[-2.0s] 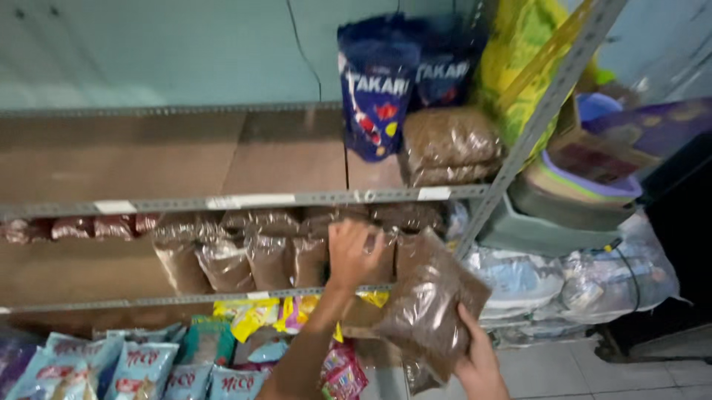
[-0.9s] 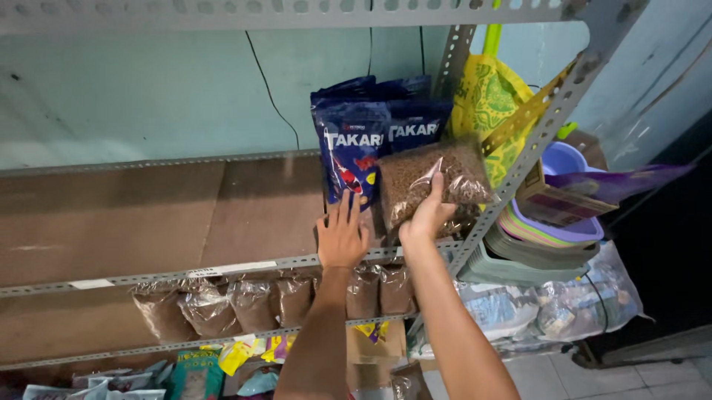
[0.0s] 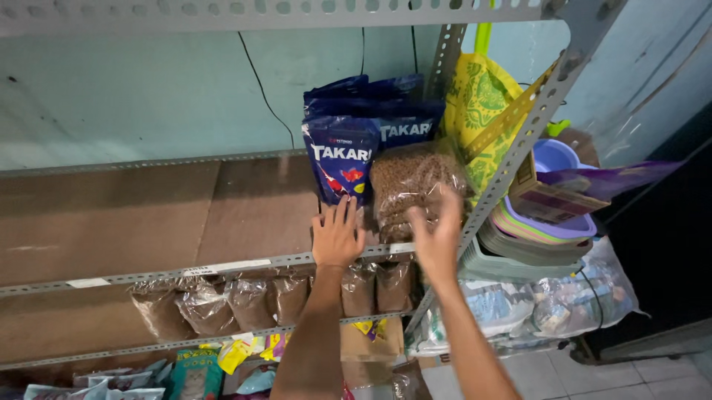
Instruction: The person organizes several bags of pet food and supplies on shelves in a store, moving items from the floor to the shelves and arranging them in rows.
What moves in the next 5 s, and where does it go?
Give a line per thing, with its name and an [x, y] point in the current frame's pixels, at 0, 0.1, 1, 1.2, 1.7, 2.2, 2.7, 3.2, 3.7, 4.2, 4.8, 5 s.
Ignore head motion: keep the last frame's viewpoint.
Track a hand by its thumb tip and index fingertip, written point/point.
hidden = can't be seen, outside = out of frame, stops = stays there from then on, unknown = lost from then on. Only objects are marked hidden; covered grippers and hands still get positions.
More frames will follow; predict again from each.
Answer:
clear bag of brown pellets: [409, 381] [409, 381] [409, 381] [409, 381] [409, 381] [409, 381] [411, 386] [411, 390] outside [435, 370] [410, 202] [421, 163]
left hand: [356, 225]/[354, 198] [358, 226]/[355, 198] [357, 226]/[353, 197] [358, 226]/[354, 198] [359, 262]/[359, 258] outside/[376, 399] outside/[402, 399] [403, 395]/[400, 397] outside/[390, 391] [418, 370]/[426, 353] [364, 226]/[363, 208] [361, 225]/[364, 196]
right hand: [411, 208]/[439, 185] [387, 214]/[408, 177] [384, 226]/[396, 183] [390, 231]/[399, 194] [410, 339]/[412, 325] outside [409, 394]/outside [406, 392]/[414, 398] outside [453, 391]/[454, 384] [427, 215]/[424, 216] [426, 162]/[431, 176]

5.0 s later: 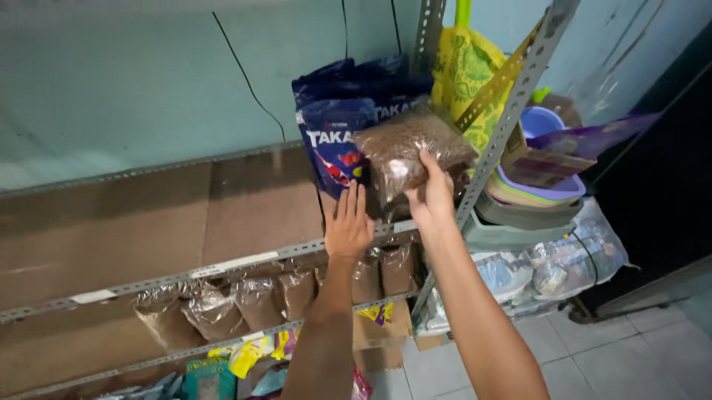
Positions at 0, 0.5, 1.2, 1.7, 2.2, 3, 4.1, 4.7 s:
clear bag of brown pellets: [412, 150] [428, 137] [419, 138] [419, 150] stops
left hand: [362, 215]/[362, 186] [363, 216]/[363, 186] [365, 218]/[365, 189] [366, 218]/[366, 190] [368, 219]/[363, 206] outside outside outside
right hand: [420, 147]/[425, 160] [437, 133]/[449, 152] [416, 157]/[434, 138] [409, 175]/[413, 129] [440, 247]/[437, 250] outside outside outside

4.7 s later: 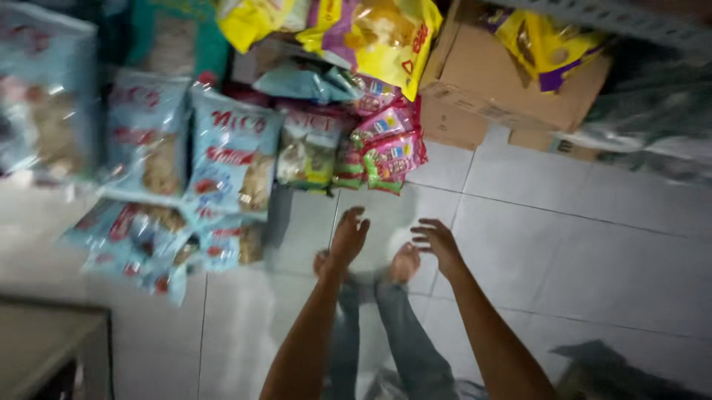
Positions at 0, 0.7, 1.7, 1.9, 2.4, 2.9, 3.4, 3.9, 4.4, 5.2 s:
pink pet food packets: [393, 156] [398, 172] [388, 154] [389, 156] [404, 163] [469, 262] hidden hidden hidden hidden
left hand: [367, 223]/[361, 212] [392, 180]/[380, 173] [377, 127]/[380, 120] [372, 120]/[380, 116] [404, 160]/[391, 144] unknown
right hand: [420, 229]/[419, 222] [402, 173]/[417, 167] [413, 128]/[408, 127] [424, 127]/[417, 132] [418, 186]/[420, 166] outside/[514, 339] unknown

